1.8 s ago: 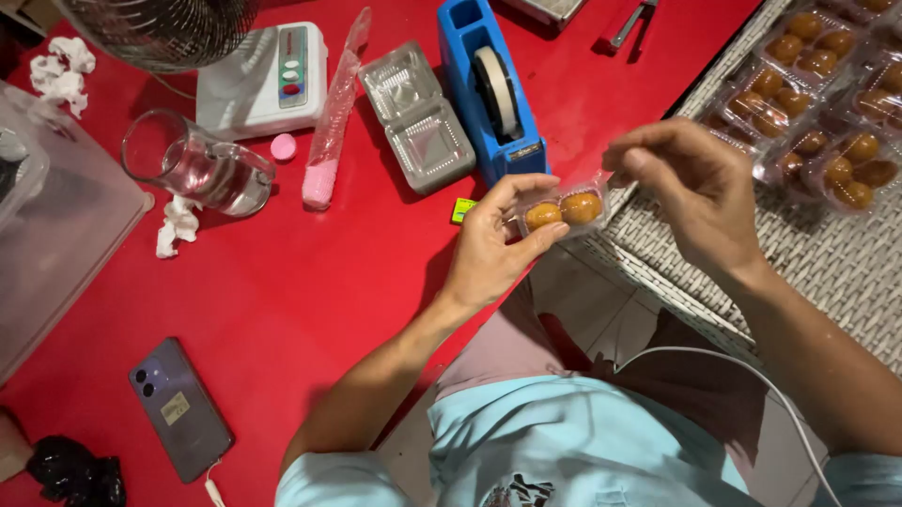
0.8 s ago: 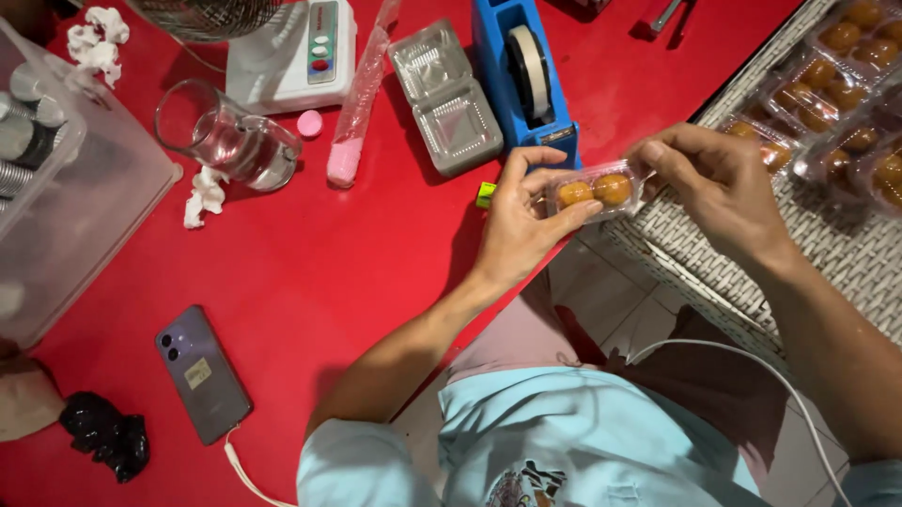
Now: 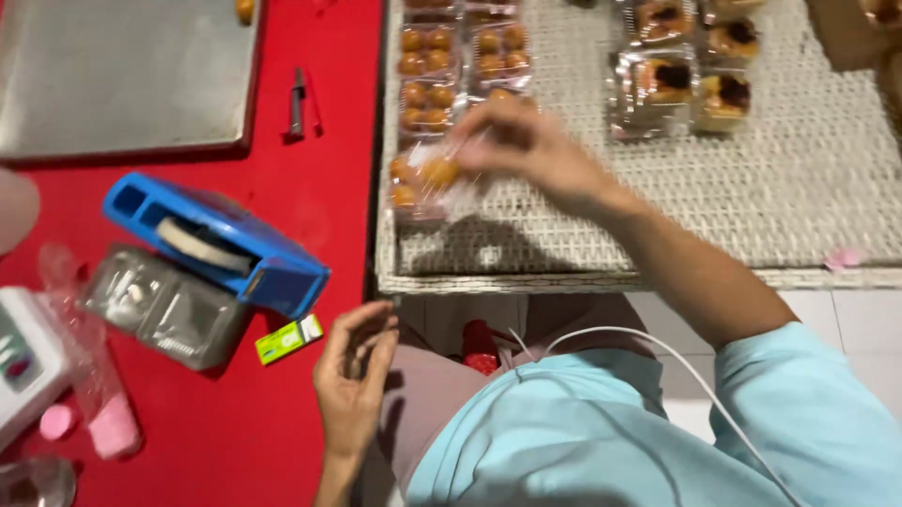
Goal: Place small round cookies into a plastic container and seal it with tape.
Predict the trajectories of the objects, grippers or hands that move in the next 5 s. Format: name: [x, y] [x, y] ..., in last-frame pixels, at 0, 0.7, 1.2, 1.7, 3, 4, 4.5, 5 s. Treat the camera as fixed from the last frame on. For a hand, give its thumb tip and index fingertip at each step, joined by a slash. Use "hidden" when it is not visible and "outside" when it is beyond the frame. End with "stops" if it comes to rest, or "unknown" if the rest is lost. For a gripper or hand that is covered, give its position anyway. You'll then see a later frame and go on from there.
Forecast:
clear plastic container of round cookies: [410, 189] [410, 189] [410, 189] [411, 180] [320, 358] [243, 364] [247, 362] [274, 366]
strip of clear tape: hidden hidden hidden hidden hidden [203, 288] [213, 301] [271, 301]
left hand: [389, 337]/[379, 305] [421, 331]/[422, 315] [381, 227]/[356, 201] [383, 192]/[385, 196] [324, 368]/[294, 335] [247, 363]/[222, 351] [252, 359]/[230, 346] [284, 363]/[259, 335]

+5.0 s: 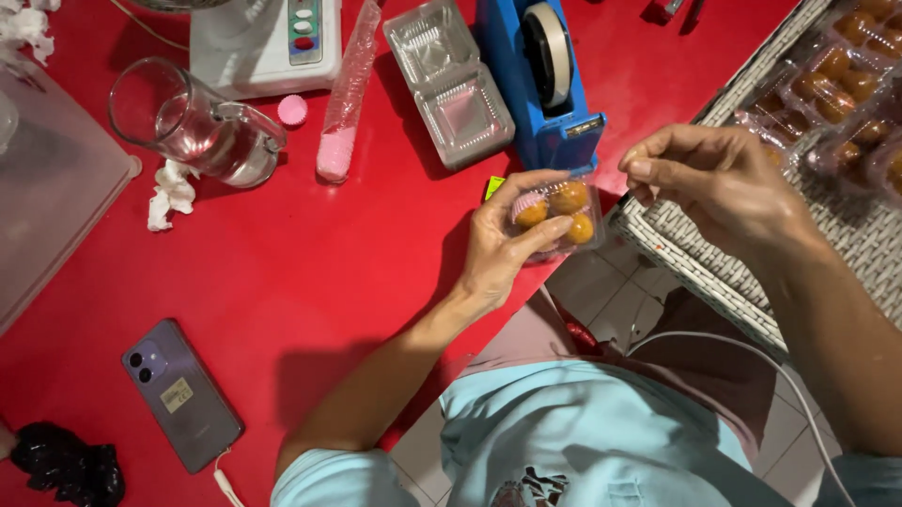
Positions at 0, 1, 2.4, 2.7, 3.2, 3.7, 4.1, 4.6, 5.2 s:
clear plastic container of round cookies: [555, 217] [550, 188] [576, 221] [581, 236] [590, 242] stops
strip of clear tape: [609, 162] [596, 172] [615, 200] [621, 223] stops
left hand: [569, 222]/[559, 180] [560, 218]/[541, 149] [587, 232]/[571, 183] [590, 245]/[570, 199] [600, 252]/[582, 203] [593, 246]/[569, 198] [595, 247]/[571, 199] [596, 248]/[572, 201] [598, 250]/[578, 198]
right hand: [635, 174]/[626, 168] [627, 180]/[622, 174] [669, 248]/[668, 219] [647, 250]/[657, 227] [650, 252]/[653, 231] [655, 255]/[656, 231] [652, 253]/[652, 231] [647, 251]/[650, 232] [640, 252]/[646, 246]

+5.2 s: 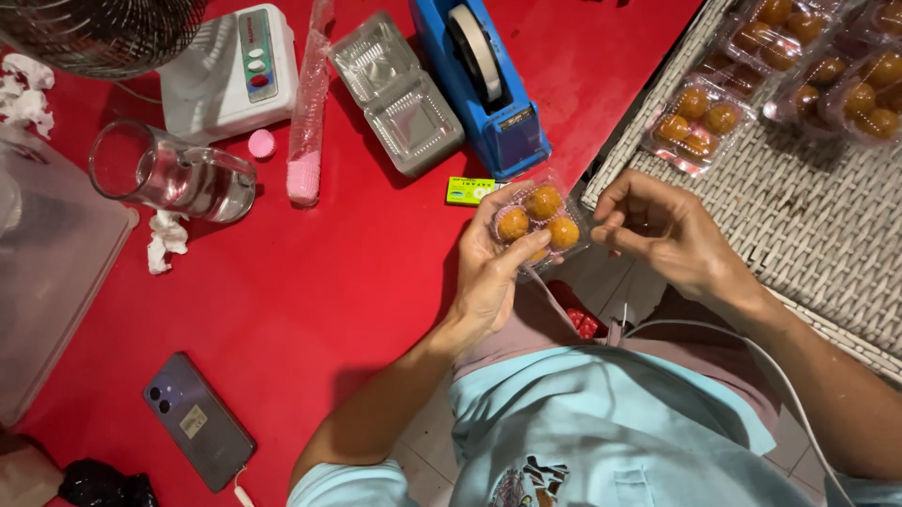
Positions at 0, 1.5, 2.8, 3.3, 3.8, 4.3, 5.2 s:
clear plastic container of round cookies: [538, 225] [541, 223] [543, 220] [541, 221] [539, 220] [538, 221] [542, 268]
strip of clear tape: [572, 201] [580, 204] [556, 167] [553, 163] [546, 158] [550, 156] [596, 250]
left hand: [550, 235]/[528, 186] [554, 235]/[527, 184] [559, 232]/[532, 177] [558, 233]/[533, 177] [555, 230]/[532, 176] [550, 232]/[531, 179] [545, 290]/[556, 226]
right hand: [596, 230]/[599, 224] [607, 232]/[614, 219] [588, 213]/[583, 208] [570, 189]/[569, 190] [560, 172]/[561, 176] [544, 125]/[538, 145] [620, 230]/[611, 229]

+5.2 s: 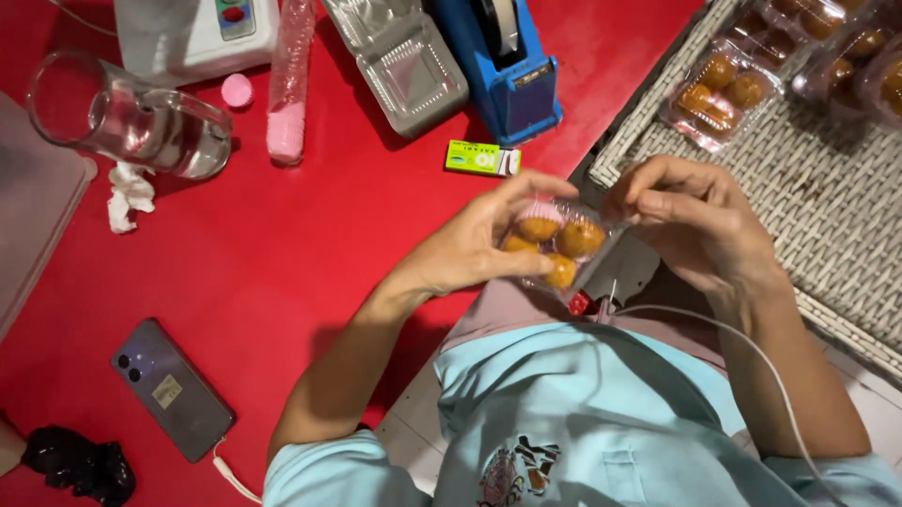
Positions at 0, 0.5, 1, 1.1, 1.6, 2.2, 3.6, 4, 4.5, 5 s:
clear plastic container of round cookies: [554, 246] [541, 215] [545, 224] [547, 235] [548, 244] stops
strip of clear tape: [615, 230] [596, 213] [606, 211] [610, 216] [596, 232] [590, 224] stops
left hand: [556, 271]/[571, 202] [541, 213]/[531, 170] [550, 227]/[545, 185] [554, 235]/[549, 191] [558, 242]/[552, 205] [558, 246]/[551, 191] [558, 253]/[554, 197] stops
right hand: [643, 208]/[633, 207] [616, 222]/[608, 221] [630, 247]/[620, 240] [628, 252]/[617, 243] [608, 251]/[607, 239] [595, 241]/[604, 231] [592, 238]/[594, 241] [595, 250]/[597, 239] [603, 263]/[602, 260] [591, 228]/[601, 217]

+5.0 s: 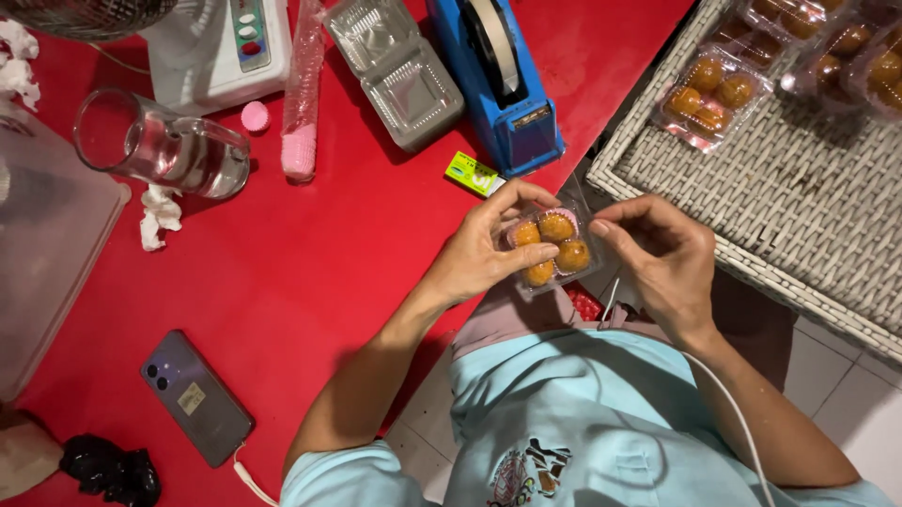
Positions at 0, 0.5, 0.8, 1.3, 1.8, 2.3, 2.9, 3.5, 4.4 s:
clear plastic container of round cookies: [547, 248] [548, 246] [548, 244] [546, 243] [543, 246] [545, 251] [542, 254] [531, 257] [536, 247]
strip of clear tape: [584, 218] [580, 209] [584, 202] [575, 198] [573, 196] [569, 182] [570, 175] [581, 215] [565, 208]
left hand: [557, 251]/[554, 195] [557, 248]/[555, 197] [555, 243]/[554, 192] [553, 244]/[554, 195] [550, 244]/[551, 194] [548, 250]/[547, 198] [546, 253]/[546, 199] [533, 258]/[530, 209] [539, 237]/[537, 187]
right hand: [585, 227]/[594, 215] [583, 210]/[586, 206] [592, 191]/[584, 202] [576, 196]/[580, 198] [587, 169]/[572, 185] [571, 125]/[542, 144] [552, 123]/[551, 133] [618, 196]/[612, 188] [567, 201]/[564, 194]

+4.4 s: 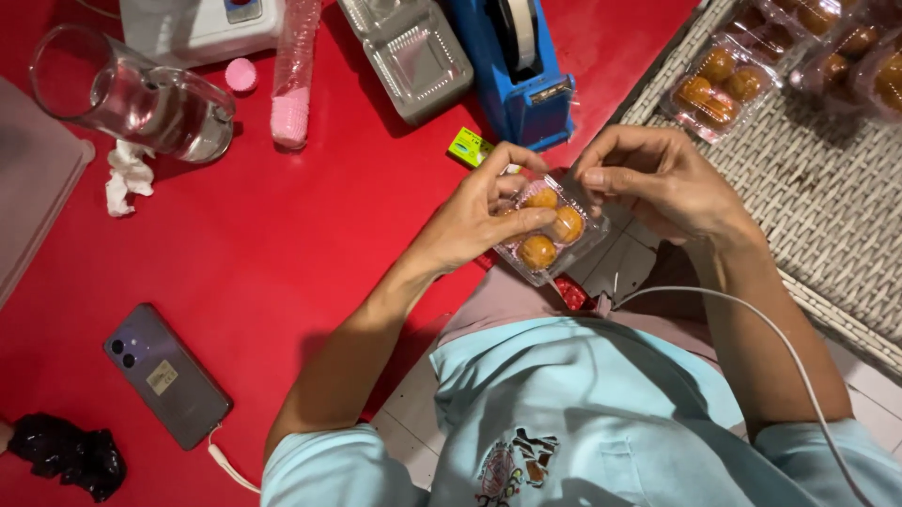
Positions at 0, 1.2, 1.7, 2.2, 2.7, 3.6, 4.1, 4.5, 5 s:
clear plastic container of round cookies: [547, 230] [539, 231] [527, 227] [523, 227] [526, 226] [521, 223] [523, 227] [527, 210] [520, 205]
strip of clear tape: [581, 190] [578, 193] [570, 193] [568, 191] [568, 189] [561, 179] [551, 173] [564, 163] [565, 150]
left hand: [551, 219]/[551, 167] [553, 218]/[559, 187] [548, 215]/[554, 178] [546, 220]/[553, 176] [548, 212]/[556, 179] [545, 208]/[547, 174] [547, 215]/[550, 176] [545, 208]/[541, 140] [538, 189]/[533, 154]
right hand: [584, 182]/[581, 175] [579, 191]/[580, 201] [579, 193]/[576, 198] [569, 197]/[569, 198] [574, 191]/[573, 199] [562, 179]/[562, 169] [547, 177]/[550, 156] [564, 169]/[569, 130] [558, 172]/[563, 142]

